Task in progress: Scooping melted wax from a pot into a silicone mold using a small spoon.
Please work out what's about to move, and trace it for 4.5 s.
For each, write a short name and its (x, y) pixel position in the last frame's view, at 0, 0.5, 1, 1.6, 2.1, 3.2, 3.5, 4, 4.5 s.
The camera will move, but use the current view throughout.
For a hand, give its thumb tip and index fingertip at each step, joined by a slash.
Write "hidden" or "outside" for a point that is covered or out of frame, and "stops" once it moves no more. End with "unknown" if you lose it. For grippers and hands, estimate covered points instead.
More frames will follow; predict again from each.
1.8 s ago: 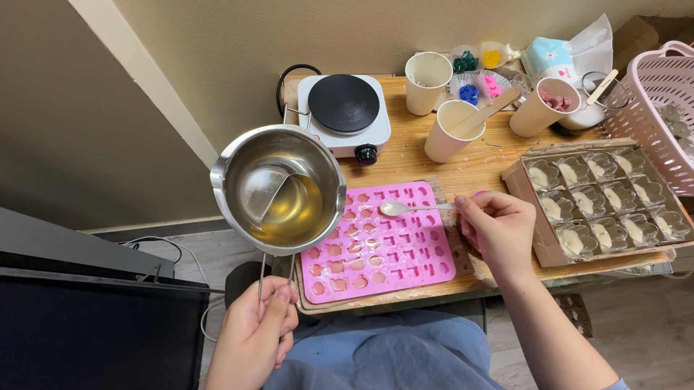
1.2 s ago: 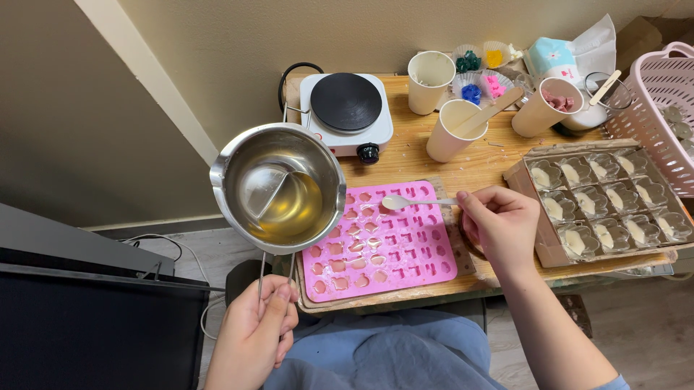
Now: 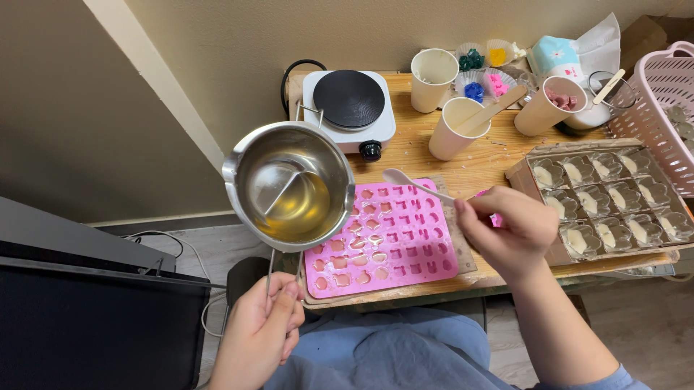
stainless steel melting pot: (290, 186) (319, 192) (321, 191) (315, 190) (286, 187) (285, 189) (287, 189) (290, 190) (316, 198)
small white plastic spoon: (419, 186) (368, 199) (360, 206) (379, 191) (414, 179) (413, 181) (413, 182) (421, 174) (373, 215)
left hand: (293, 289)/(303, 298) (317, 294)/(324, 302) (317, 294)/(323, 306) (313, 292)/(322, 301) (292, 291)/(302, 300) (291, 294)/(301, 303) (292, 296)/(301, 304) (294, 297)/(304, 303) (314, 299)/(322, 310)
right hand: (459, 200)/(466, 209) (405, 194)/(407, 201) (405, 178)/(413, 192) (430, 166)/(436, 180) (462, 160)/(462, 168) (450, 161)/(456, 175) (443, 167)/(449, 177) (468, 159)/(469, 169) (427, 217)/(425, 223)

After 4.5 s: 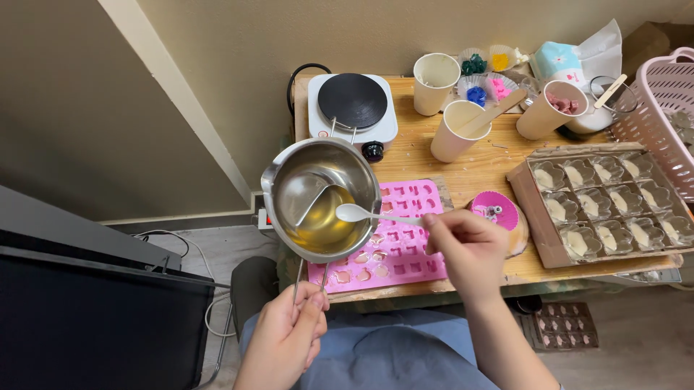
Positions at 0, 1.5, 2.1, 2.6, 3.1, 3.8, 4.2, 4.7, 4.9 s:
stainless steel melting pot: (322, 199) (332, 204) (320, 201) (292, 194) (293, 194) (294, 197) (297, 198) (319, 200) (328, 203)
small white plastic spoon: (377, 217) (371, 224) (410, 213) (423, 228) (422, 223) (415, 224) (418, 224) (386, 221) (374, 225)
left hand: (319, 299)/(326, 310) (327, 303)/(332, 315) (317, 301)/(324, 310) (297, 295)/(306, 305) (298, 297)/(307, 307) (300, 298)/(308, 309) (300, 299)/(309, 309) (317, 302)/(324, 311) (322, 303)/(329, 313)
right hand: (431, 219)/(429, 225) (419, 213)/(419, 225) (468, 207)/(467, 223) (469, 225)/(468, 238) (466, 218)/(469, 232) (438, 231)/(450, 236) (449, 233)/(462, 238) (427, 227)/(432, 232) (412, 226)/(416, 234)

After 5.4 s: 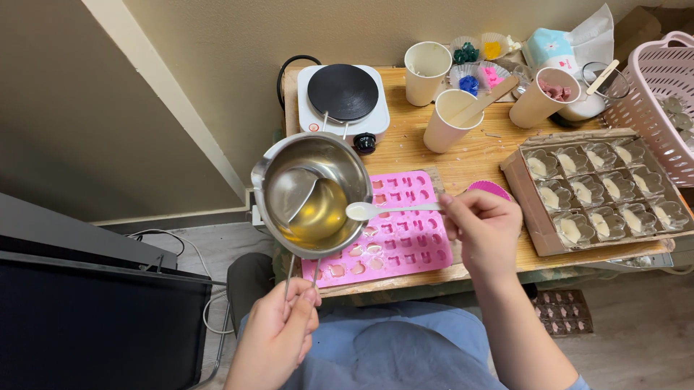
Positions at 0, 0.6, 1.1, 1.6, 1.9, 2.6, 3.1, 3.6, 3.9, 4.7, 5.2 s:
stainless steel melting pot: (313, 195) (289, 190) (297, 192) (331, 196) (331, 196) (323, 195) (296, 193) (295, 193) (296, 194) (302, 195) (323, 198)
small white plastic spoon: (390, 209) (415, 213) (416, 202) (372, 213) (366, 218) (393, 209) (421, 225) (422, 229) (421, 233) (419, 220) (369, 218)
left hand: (310, 296)/(319, 305) (294, 291)/(302, 302) (301, 295)/(308, 303) (325, 297)/(330, 307) (324, 297)/(330, 307) (317, 295)/(324, 306) (298, 293)/(307, 305) (297, 295)/(305, 306) (298, 295)/(306, 307) (303, 297)/(311, 308) (319, 300)/(325, 311)
right hand: (447, 199)/(447, 211) (459, 214)/(459, 226) (470, 201)/(469, 213) (412, 209)/(414, 218) (412, 202)/(415, 216) (450, 197)/(449, 209) (473, 216)/(472, 230) (467, 228)/(469, 238) (457, 242)/(464, 249) (465, 234)/(474, 241) (409, 219)/(413, 228)

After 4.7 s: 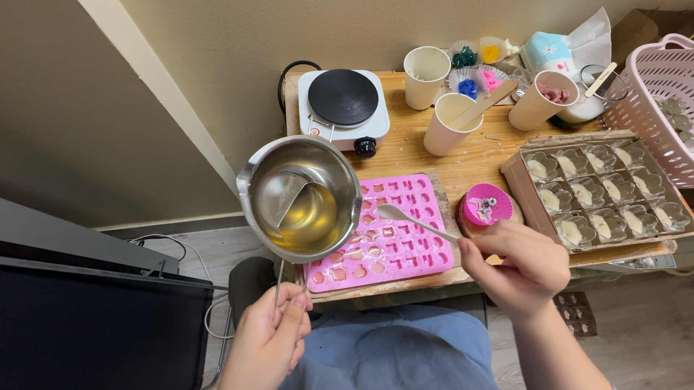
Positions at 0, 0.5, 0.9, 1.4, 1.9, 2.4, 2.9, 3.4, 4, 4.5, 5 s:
stainless steel melting pot: (300, 198) (322, 201) (322, 202) (310, 198) (305, 198) (306, 198) (324, 203) (334, 205) (331, 204) (330, 206) (307, 202)
small white plastic spoon: (416, 222) (367, 220) (374, 220) (418, 221) (419, 230) (426, 221) (380, 219) (368, 228) (378, 222) (385, 222) (420, 228)
left hand: (302, 300)/(310, 310) (318, 303)/(325, 314) (318, 301)/(324, 313) (308, 300)/(316, 309) (303, 299)/(312, 309) (304, 300)/(314, 309) (320, 305)/(325, 314) (327, 306)/(331, 317) (325, 308)/(330, 315) (323, 308)/(327, 316) (306, 304)/(314, 314)
right hand: (461, 236)/(471, 242) (407, 221)/(411, 230) (424, 208)/(426, 220) (472, 211)/(474, 225) (463, 230)/(465, 241) (479, 219)/(480, 232) (421, 222)/(424, 229) (414, 211)/(417, 223) (427, 206)/(429, 218) (438, 204)/(440, 215) (477, 213)/(477, 227)

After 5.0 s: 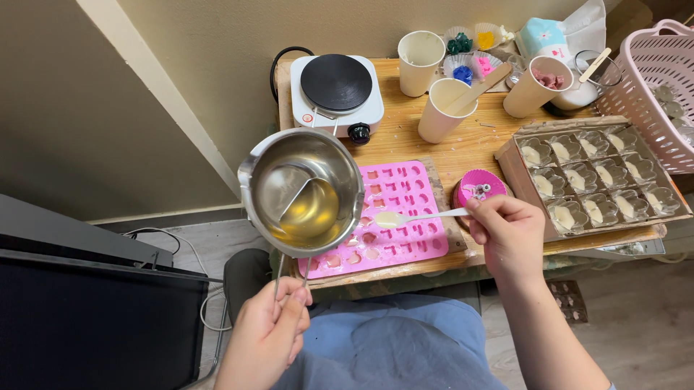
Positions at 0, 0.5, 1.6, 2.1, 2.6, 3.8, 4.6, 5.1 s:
stainless steel melting pot: (301, 192) (295, 189) (295, 189) (300, 192) (328, 196) (295, 189) (313, 195) (326, 195)
small white plastic spoon: (416, 218) (422, 229) (415, 234) (418, 219) (376, 214) (419, 230) (404, 213) (362, 217)
left hand: (302, 295)/(310, 304) (295, 294)/(305, 302) (295, 295)/(304, 302) (300, 295)/(308, 303) (321, 299)/(325, 308) (297, 296)/(306, 304) (310, 300)/(316, 308) (320, 299)/(325, 309)
right hand: (473, 203)/(473, 216) (471, 218)/(472, 230) (446, 242)/(459, 247) (460, 229)/(472, 234) (414, 217)/(422, 227) (469, 226)/(471, 239) (463, 211)/(464, 222) (405, 207)/(407, 219)

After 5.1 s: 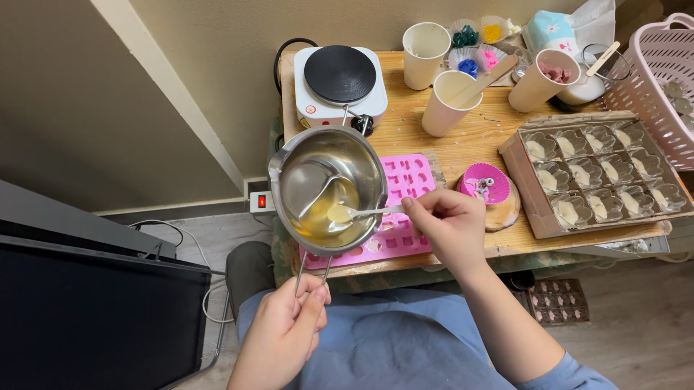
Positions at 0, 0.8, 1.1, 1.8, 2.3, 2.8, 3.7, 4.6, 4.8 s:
stainless steel melting pot: (329, 190) (333, 190) (333, 191) (309, 184) (262, 173) (264, 176) (279, 180) (321, 188) (328, 191)
small white plastic spoon: (365, 212) (373, 213) (377, 210) (422, 217) (428, 237) (428, 236) (422, 244) (396, 200) (381, 202)
left hand: (322, 294)/(327, 304) (325, 295)/(330, 306) (325, 295)/(330, 306) (306, 287)/(313, 296) (275, 280)/(284, 291) (276, 282)/(285, 293) (286, 287)/(294, 297) (315, 290)/(321, 300) (321, 291)/(326, 302)
right hand: (408, 203)/(411, 215) (422, 195)/(425, 207) (429, 192)/(431, 205) (481, 204)/(483, 219) (478, 225)/(480, 238) (476, 223)/(480, 235) (446, 250)/(462, 253) (448, 198)/(451, 208) (418, 197)/(423, 206)

